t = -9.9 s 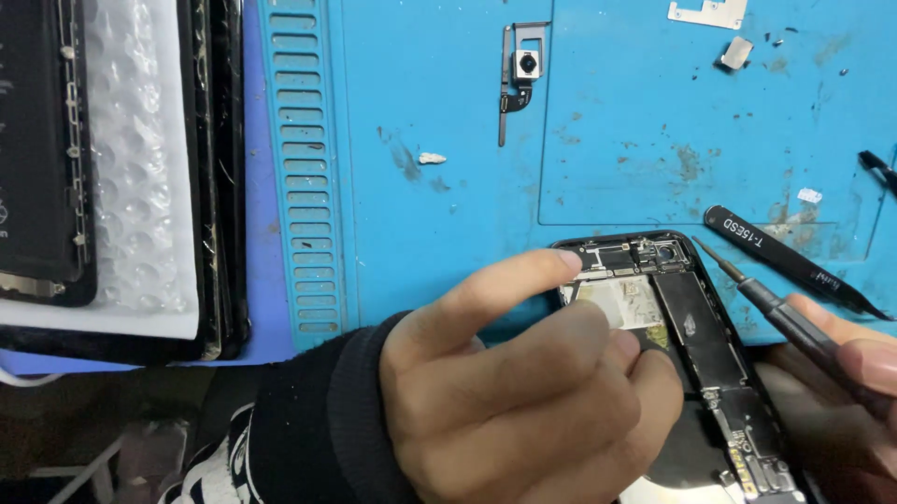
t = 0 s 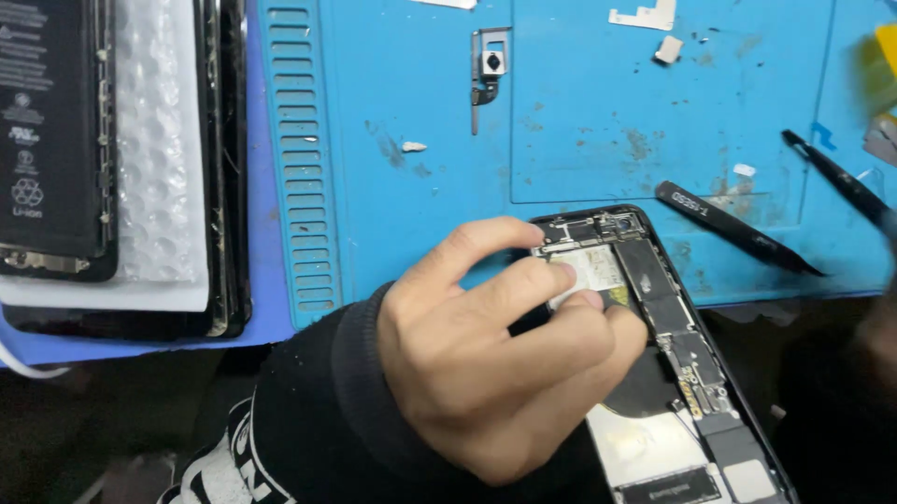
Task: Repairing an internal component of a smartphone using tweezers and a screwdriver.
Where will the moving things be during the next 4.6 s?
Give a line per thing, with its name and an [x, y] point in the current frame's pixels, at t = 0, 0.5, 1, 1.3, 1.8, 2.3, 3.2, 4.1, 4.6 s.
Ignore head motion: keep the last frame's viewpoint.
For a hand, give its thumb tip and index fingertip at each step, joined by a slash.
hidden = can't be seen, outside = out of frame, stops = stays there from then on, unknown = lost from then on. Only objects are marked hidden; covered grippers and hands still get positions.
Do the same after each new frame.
opened black smartphone: [650, 367] [683, 377] [694, 370] [694, 387] [665, 385] [647, 359] [641, 364] stops
black curved T-15 ESD tweezers: [740, 232] [740, 232] [767, 233] outside [822, 245] [767, 254] [760, 253] [763, 254] [768, 258]
left hand: [573, 365]/[621, 319] [594, 353]/[649, 320] [612, 352]/[656, 311] [603, 367]/[660, 329] [587, 368]/[617, 339] [560, 353]/[597, 349] [560, 356]/[590, 343] [544, 336]/[592, 336] [550, 341]/[586, 336]

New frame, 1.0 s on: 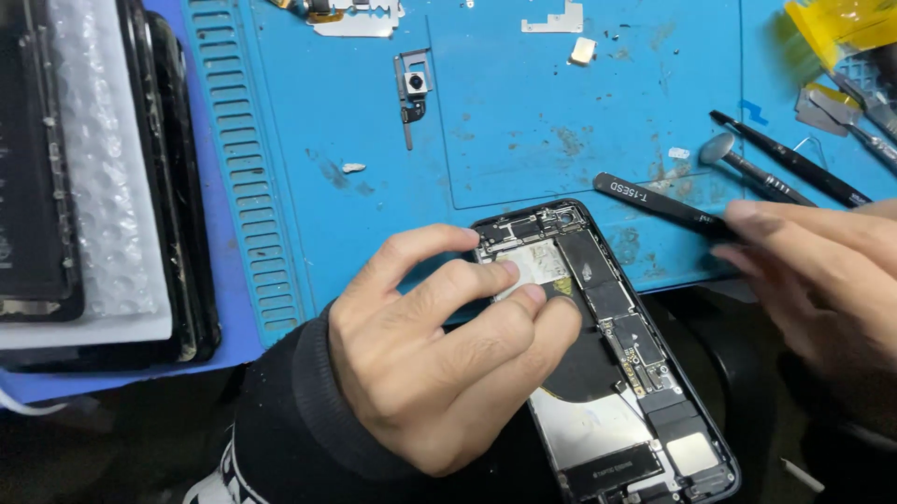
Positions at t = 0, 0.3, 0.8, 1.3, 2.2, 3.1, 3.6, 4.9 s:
opened black smartphone: [603, 356] [600, 372] [575, 374] [559, 350] [554, 355] [556, 356] [557, 357] [560, 382]
black curved T-15 ESD tweezers: [680, 213] [836, 224] [718, 220] [683, 233] [684, 232] [685, 233] [690, 236] [700, 189]
left hand: [530, 346]/[562, 303] [522, 362]/[563, 320] [509, 365]/[528, 334] [485, 353]/[515, 345] [487, 356]/[507, 341] [469, 338]/[507, 334] [474, 342]/[502, 334] [500, 374]/[508, 349]
right hand: [750, 248]/[768, 211] [703, 246]/[714, 203] [778, 236]/[732, 208] [741, 259]/[728, 242] [731, 256]/[750, 240] [721, 253]/[746, 238] [721, 254]/[741, 240] [751, 228]/[769, 206]

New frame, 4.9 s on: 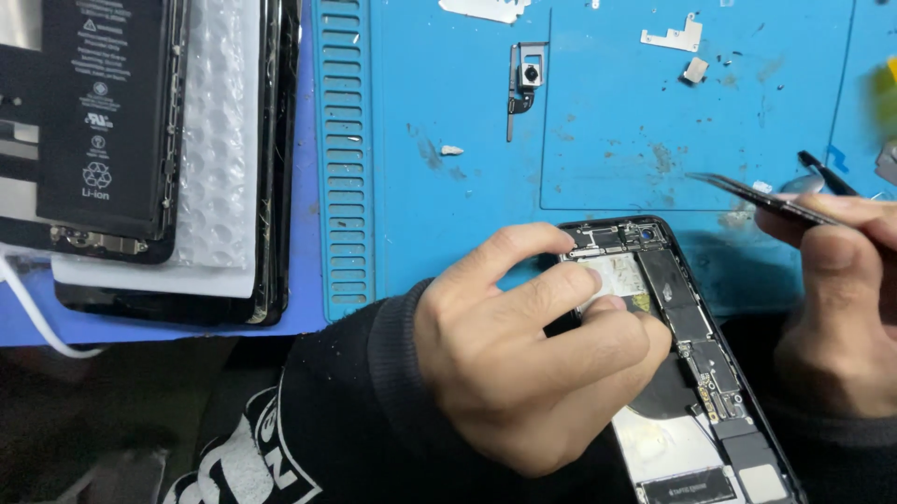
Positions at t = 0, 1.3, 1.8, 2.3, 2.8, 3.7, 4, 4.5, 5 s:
opened black smartphone: [673, 372] [658, 392] [660, 394] [656, 394] [652, 393] [655, 388] [645, 389] [640, 384] [620, 331]
black curved T-15 ESD tweezers: [806, 214] [802, 107] [802, 103] [805, 111] [789, 128] [815, 175] [872, 262] [805, 298] [790, 300]
left hand: [601, 359]/[621, 333] [596, 364]/[604, 356] [596, 361]/[609, 353] [597, 358]/[600, 360] [591, 362]/[594, 365] [589, 375]/[603, 356] [581, 375]/[592, 354] [575, 391]/[590, 370] [543, 356]/[566, 333]
right hand: [833, 264]/[849, 247] [777, 125]/[821, 103] [787, 121]/[819, 97] [787, 133]/[819, 104] [761, 154]/[797, 116] [747, 203]/[802, 176] [805, 255]/[822, 233] [858, 343]/[845, 290] [827, 324]/[811, 286]

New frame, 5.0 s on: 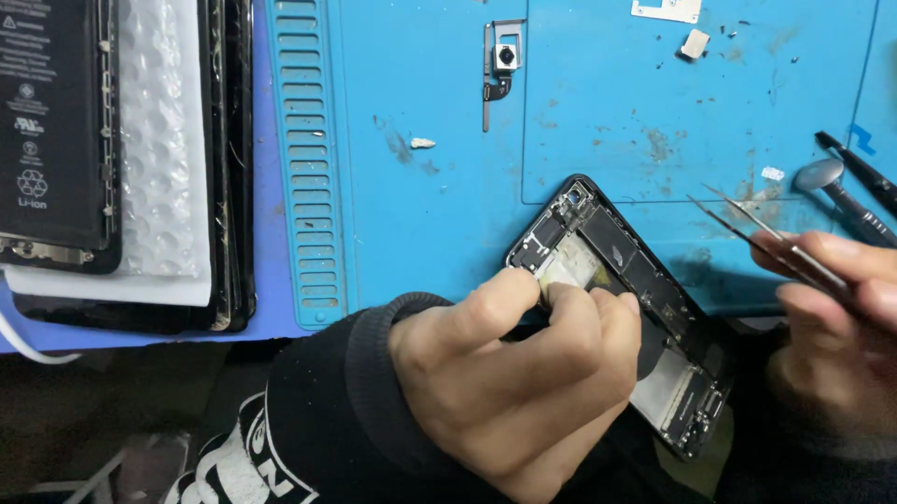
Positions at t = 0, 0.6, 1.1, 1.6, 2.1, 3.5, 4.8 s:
opened black smartphone: [624, 315] [633, 302] [652, 259] [655, 253] [650, 252] [633, 262] [632, 259]
black curved T-15 ESD tweezers: [813, 270] [798, 252] [772, 246] [753, 233] [750, 210] [732, 212] [722, 223]
left hand: [538, 343]/[564, 317] [589, 302]/[582, 314] [635, 328]/[658, 294] [591, 317]/[604, 341] [558, 350]/[581, 329] [558, 340]/[570, 335] [556, 347]/[570, 331]
right hand: [853, 295]/[837, 255] [794, 282]/[794, 243] [783, 272]/[817, 242] [758, 257]/[781, 225] [767, 232]/[775, 228] [753, 247]/[751, 241] [745, 244]/[753, 226]

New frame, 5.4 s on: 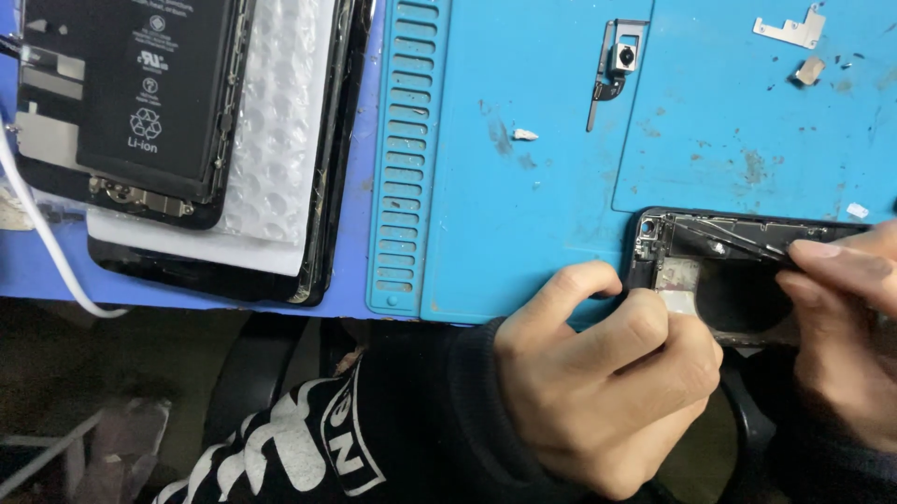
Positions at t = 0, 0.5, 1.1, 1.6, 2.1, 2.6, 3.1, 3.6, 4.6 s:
opened black smartphone: [750, 281] [746, 278] [745, 279] [743, 278] [743, 278] [747, 280] [747, 281] [747, 281] [800, 276]
black curved T-15 ESD tweezers: [789, 259] [786, 262] [787, 256] [785, 256] [786, 256] [788, 255] [787, 258] [790, 255] [864, 238]
left hand: [655, 355]/[672, 344] [649, 362]/[670, 343] [648, 358]/[664, 343] [656, 361]/[666, 344] [646, 357]/[666, 342] [648, 355]/[663, 348] [647, 357]/[662, 346] [651, 354]/[666, 343] [684, 360]/[699, 342]
right hand: [808, 282]/[820, 267] [805, 293]/[783, 314] [803, 281]/[812, 271] [797, 280]/[809, 257] [799, 280]/[810, 266] [809, 281]/[814, 273] [801, 277]/[809, 273] [804, 283]/[814, 259] [850, 277]/[864, 259]

